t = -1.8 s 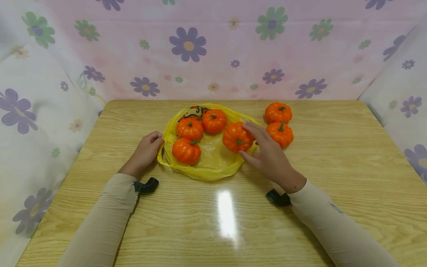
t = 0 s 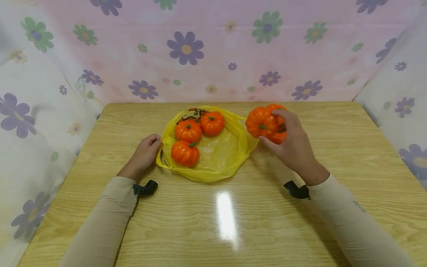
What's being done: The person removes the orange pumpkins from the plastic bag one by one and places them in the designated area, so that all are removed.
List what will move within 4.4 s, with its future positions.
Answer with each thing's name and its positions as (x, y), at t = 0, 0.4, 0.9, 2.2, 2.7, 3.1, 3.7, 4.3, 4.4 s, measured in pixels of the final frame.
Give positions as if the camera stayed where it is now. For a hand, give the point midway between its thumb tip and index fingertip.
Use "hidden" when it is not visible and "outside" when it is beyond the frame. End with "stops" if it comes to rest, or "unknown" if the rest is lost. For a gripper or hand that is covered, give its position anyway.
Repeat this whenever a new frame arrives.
small orange pumpkin: (262, 123) (276, 120) (288, 116) (302, 118) (302, 120) (301, 122) (302, 126) stops
right hand: (272, 127) (287, 123) (296, 119) (311, 118) (311, 119) (310, 121) (310, 123) (314, 124) (313, 124)

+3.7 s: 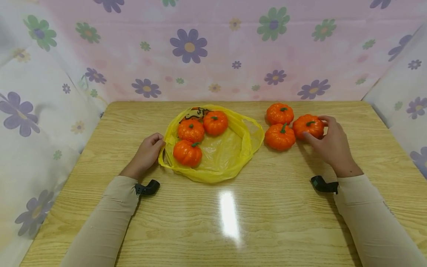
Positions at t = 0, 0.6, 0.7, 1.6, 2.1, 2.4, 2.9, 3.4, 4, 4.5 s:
right hand: (316, 124) (321, 125) (320, 125) (316, 121) (303, 124) (295, 127) (285, 128) (273, 133) (262, 139) (255, 145)

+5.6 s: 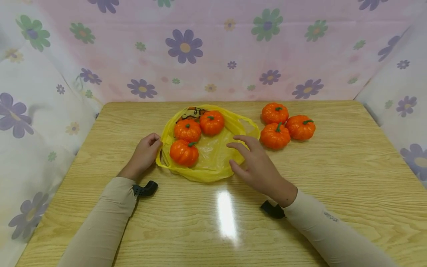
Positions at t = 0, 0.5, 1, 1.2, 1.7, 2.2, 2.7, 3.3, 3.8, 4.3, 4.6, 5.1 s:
small orange pumpkin: (184, 153) (184, 153) (184, 153) (184, 153) (184, 153) (184, 153) (183, 153) (182, 156) (185, 153) (193, 151) (198, 151) (204, 149)
right hand: (233, 154) (220, 151) (206, 150) (201, 149) (190, 149) (183, 150) (182, 154) (181, 160) (184, 158) (195, 153) (199, 153) (205, 151)

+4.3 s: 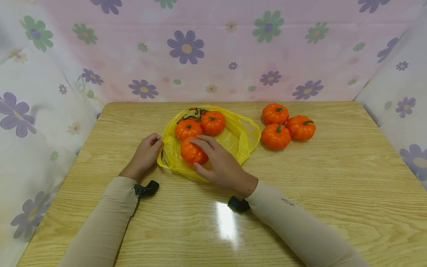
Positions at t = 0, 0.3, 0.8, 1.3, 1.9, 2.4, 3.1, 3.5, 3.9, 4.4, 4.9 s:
small orange pumpkin: (194, 151) (199, 151) (205, 149) (206, 149) (207, 149) (208, 149) (212, 146) (217, 143) (226, 140) (236, 135) (248, 131)
right hand: (196, 153) (201, 153) (206, 151) (208, 151) (208, 152) (209, 150) (212, 149) (217, 146) (227, 143) (237, 138) (250, 133)

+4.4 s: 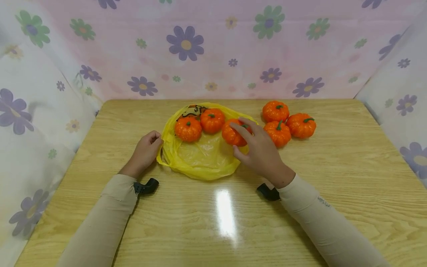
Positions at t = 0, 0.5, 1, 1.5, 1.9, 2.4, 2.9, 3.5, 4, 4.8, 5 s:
small orange pumpkin: (236, 133) (248, 129) (264, 122) (275, 117) (285, 120) (291, 126) (290, 129) (288, 129) (285, 130) (282, 131) (281, 132)
small orange pumpkin: (277, 134) (277, 134) (277, 134) (277, 134) (277, 134) (277, 134) (277, 134) (274, 134) (272, 133) (269, 133) (268, 133)
right hand: (237, 136) (250, 131) (266, 126) (278, 120) (288, 123) (294, 128) (292, 130) (291, 131) (288, 131) (285, 135) (283, 136)

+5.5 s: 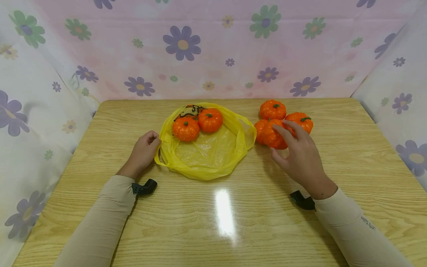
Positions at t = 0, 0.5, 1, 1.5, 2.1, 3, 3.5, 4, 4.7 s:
small orange pumpkin: (277, 134) (277, 137) (275, 140) (273, 142) (267, 147) (273, 149) stops
small orange pumpkin: (266, 132) (268, 131) (269, 131) (271, 129) (273, 130) (276, 126) stops
right hand: (278, 139) (279, 141) (278, 144) (275, 148) (269, 156) (272, 152) (265, 139) (247, 136) (232, 133)

